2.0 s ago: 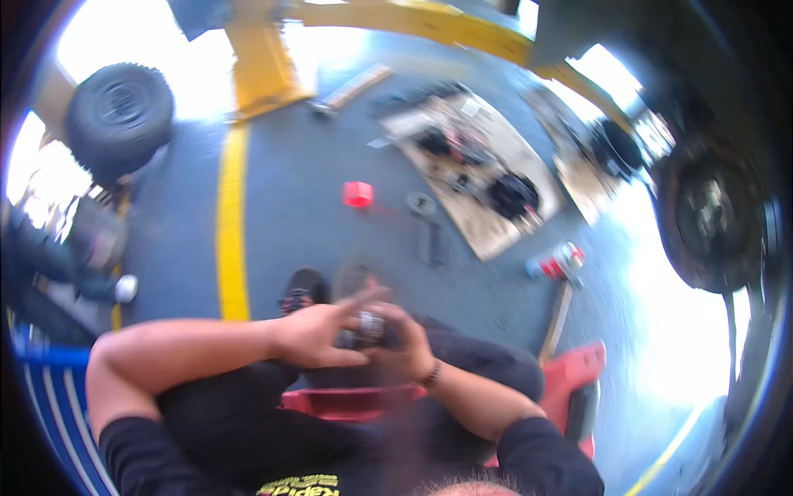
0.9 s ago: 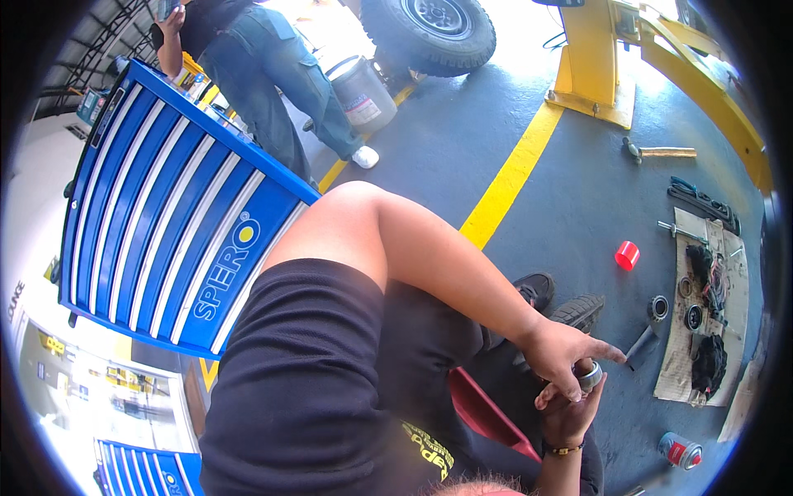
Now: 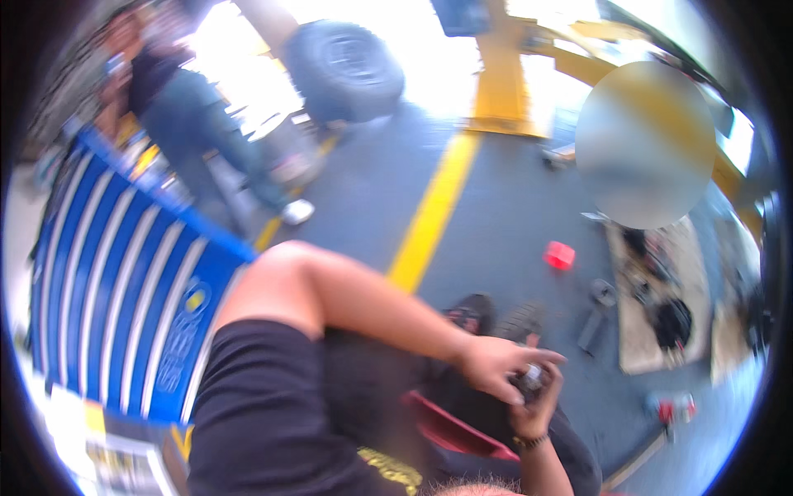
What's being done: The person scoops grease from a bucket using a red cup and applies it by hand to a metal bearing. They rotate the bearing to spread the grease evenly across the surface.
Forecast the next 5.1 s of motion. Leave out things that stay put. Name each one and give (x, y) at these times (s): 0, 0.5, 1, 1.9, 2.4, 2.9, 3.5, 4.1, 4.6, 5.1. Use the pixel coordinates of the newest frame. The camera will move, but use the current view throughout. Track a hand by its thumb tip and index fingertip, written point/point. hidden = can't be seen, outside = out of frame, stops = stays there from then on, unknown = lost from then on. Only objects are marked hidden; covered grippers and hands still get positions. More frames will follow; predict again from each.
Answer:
metal roller bearing: (532, 377) (515, 375) (527, 369) (527, 373) (518, 387) (520, 393) (517, 360) (501, 357) (500, 364) (509, 366)
left hand: (509, 401)/(561, 353) (489, 403)/(546, 356) (501, 399)/(560, 350) (516, 392)/(559, 327) (498, 412)/(566, 358) (496, 419)/(568, 361) (484, 399)/(545, 328) (494, 380)/(537, 302) (489, 383)/(541, 311) (491, 387)/(542, 309)
right hand: (505, 386)/(537, 357) (504, 385)/(505, 359) (494, 380)/(492, 365) (511, 395)/(535, 353) (508, 402)/(535, 359) (510, 401)/(524, 372) (477, 403)/(475, 370) (471, 401)/(493, 353) (489, 391)/(514, 344) (497, 392)/(501, 360)

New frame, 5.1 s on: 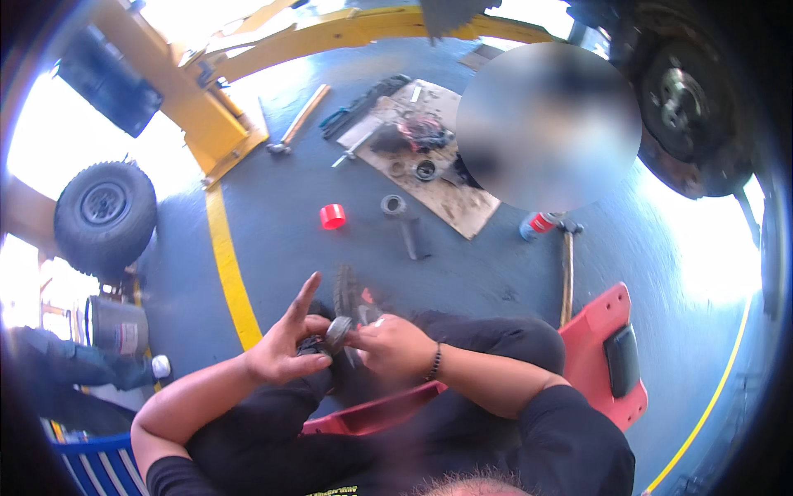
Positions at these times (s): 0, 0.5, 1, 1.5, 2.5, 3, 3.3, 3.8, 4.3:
metal roller bearing: (337, 332) (345, 325) (349, 328) (350, 327) (349, 311) (365, 314) stops
left hand: (324, 364)/(313, 273) (339, 352)/(322, 269) (340, 357)/(331, 273) (340, 352)/(327, 272) (342, 340)/(327, 263) (360, 342)/(346, 264) (356, 340)/(348, 263) (365, 342)/(350, 271) (365, 343)/(348, 270)
right hand: (364, 353)/(334, 332) (368, 341)/(340, 317) (371, 337)/(350, 308) (375, 336)/(353, 306) (376, 346)/(350, 313) (382, 340)/(361, 319) (388, 336)/(374, 289) (380, 338)/(364, 323) (378, 344)/(361, 337)

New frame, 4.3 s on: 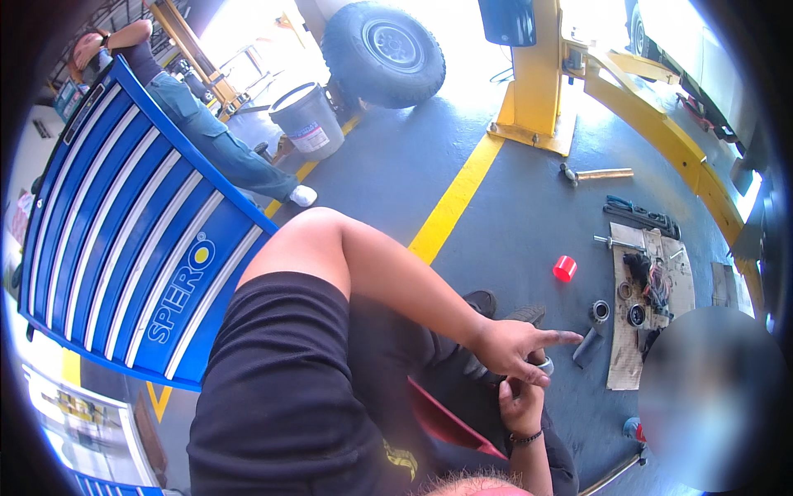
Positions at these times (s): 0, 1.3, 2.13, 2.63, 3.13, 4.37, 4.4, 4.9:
left hand: (541, 386)/(578, 332) (530, 373)/(564, 324) (521, 386)/(570, 338) (514, 381)/(569, 335) (522, 384)/(574, 337) (526, 377)/(568, 330) (525, 379)/(568, 331) (535, 377)/(573, 328)
right hand: (512, 385)/(510, 368) (508, 375)/(533, 345) (507, 374)/(526, 350) (537, 367)/(526, 352) (526, 373)/(538, 353) (520, 376)/(547, 361) (524, 379)/(543, 361) (516, 374)/(556, 360)

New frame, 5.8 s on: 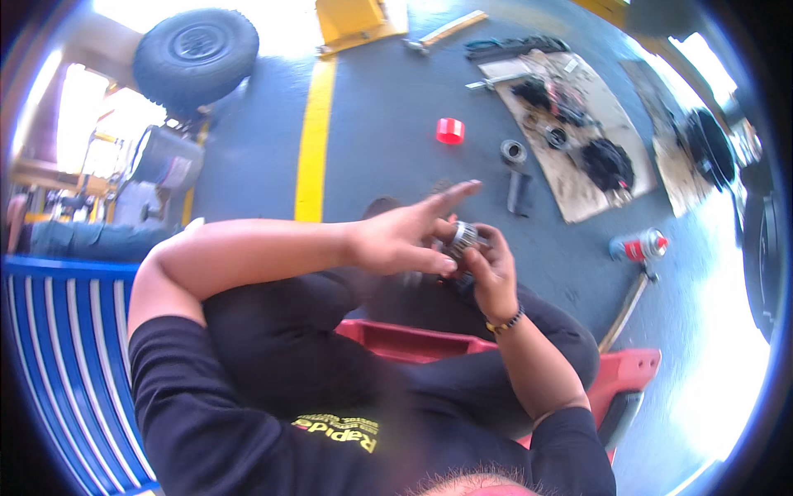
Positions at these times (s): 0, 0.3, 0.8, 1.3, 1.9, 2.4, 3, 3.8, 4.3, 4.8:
left hand: (444, 265)/(471, 187) (460, 262)/(477, 185) (459, 268)/(481, 184) (458, 271)/(485, 189) (456, 273)/(488, 185) (453, 276)/(489, 188) (448, 279)/(491, 196) (459, 259)/(477, 185) (446, 237)/(465, 172) (447, 233)/(462, 177)
right hand: (466, 250)/(469, 227) (476, 246)/(474, 228) (479, 255)/(479, 219) (481, 242)/(462, 233) (504, 231)/(449, 234) (473, 268)/(467, 229) (497, 238)/(458, 232) (457, 262)/(494, 229) (472, 238)/(474, 218) (467, 243)/(456, 234)

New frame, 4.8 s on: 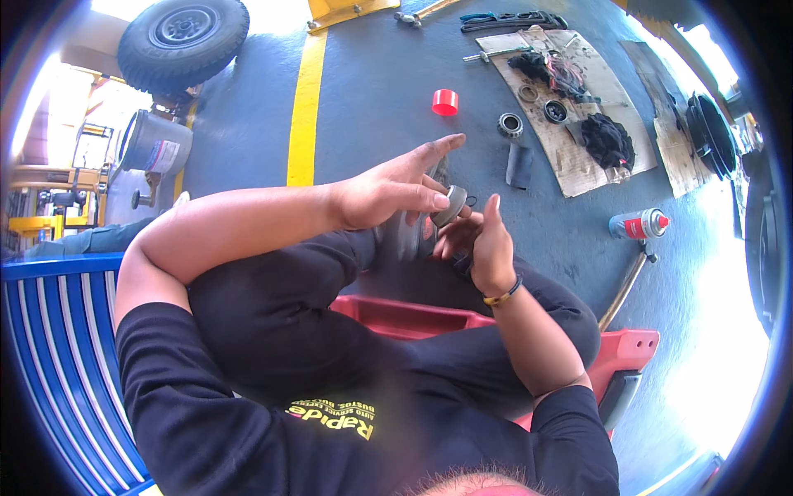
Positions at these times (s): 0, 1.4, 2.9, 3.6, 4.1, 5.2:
left hand: (443, 203)/(457, 146) (459, 198)/(458, 139) (460, 208)/(464, 147) (458, 217)/(464, 154) (459, 212)/(465, 150) (446, 207)/(466, 146)
right hand: (464, 215)/(452, 206) (487, 206)/(451, 216) (462, 229)/(456, 210) (456, 231)/(478, 196) (490, 198)/(454, 217) (499, 205)/(446, 241)

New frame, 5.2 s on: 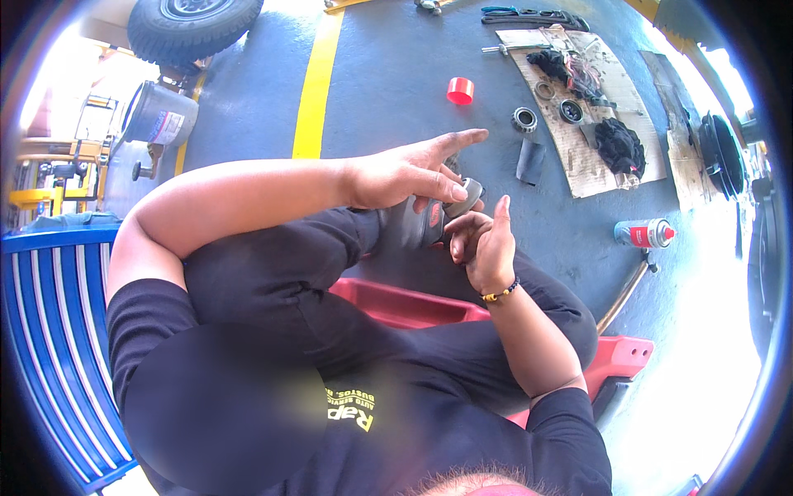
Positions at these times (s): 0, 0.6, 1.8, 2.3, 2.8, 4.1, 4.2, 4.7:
metal roller bearing: (463, 197) (471, 197) (469, 214) (476, 200) (471, 197) (470, 211) (464, 213) (235, 26)
left hand: (460, 195)/(482, 136) (462, 218)/(486, 154) (451, 255)/(507, 163) (466, 223)/(495, 145) (458, 216)/(488, 139) (449, 239)/(492, 148) (445, 250)/(488, 146) (231, 46)/(211, 4)
right hand: (509, 198)/(452, 230) (472, 211)/(462, 189) (494, 203)/(462, 189) (505, 195)/(449, 243) (491, 206)/(469, 185) (474, 212)/(452, 195) (476, 212)/(436, 204) (539, 213)/(517, 203)

